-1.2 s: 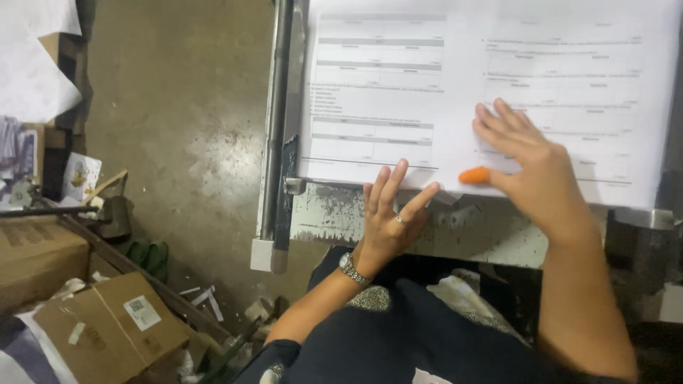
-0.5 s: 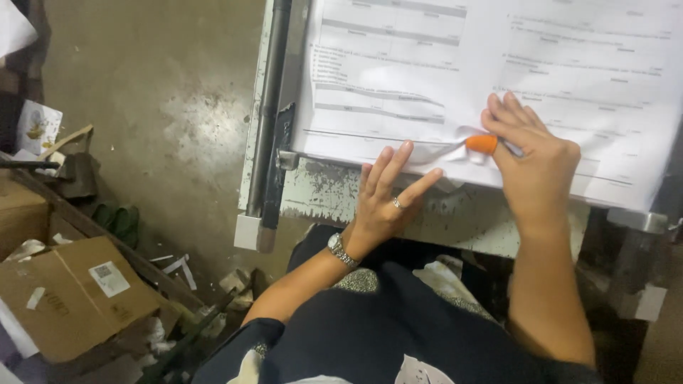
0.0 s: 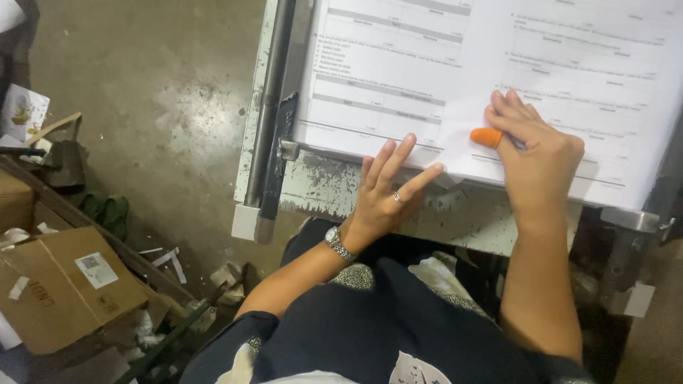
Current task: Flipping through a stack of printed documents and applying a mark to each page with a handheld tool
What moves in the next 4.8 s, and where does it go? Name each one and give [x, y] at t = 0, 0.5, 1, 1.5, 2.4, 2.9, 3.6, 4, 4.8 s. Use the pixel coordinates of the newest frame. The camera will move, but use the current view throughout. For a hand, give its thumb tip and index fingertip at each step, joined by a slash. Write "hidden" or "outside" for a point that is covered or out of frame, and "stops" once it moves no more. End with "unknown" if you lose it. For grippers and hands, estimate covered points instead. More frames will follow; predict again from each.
right hand: [489, 124]/[489, 106] [489, 119]/[493, 93] [481, 126]/[492, 92] [477, 140]/[494, 96] [484, 133]/[494, 101] [472, 152]/[491, 106] [483, 133]/[488, 109] [465, 157]/[488, 112] [458, 167]/[481, 113]

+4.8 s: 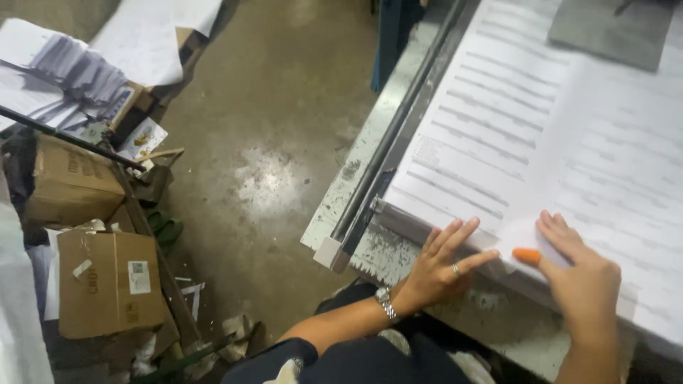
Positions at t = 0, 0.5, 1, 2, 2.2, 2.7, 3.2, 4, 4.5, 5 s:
right hand: [516, 257]/[541, 218] [518, 257]/[541, 217] [521, 254]/[534, 222] [518, 249]/[535, 229] [531, 230]/[536, 224] [521, 244]/[541, 217] [519, 254]/[537, 226] [536, 232]/[535, 220] [542, 231]/[538, 222] [534, 234]/[539, 220]

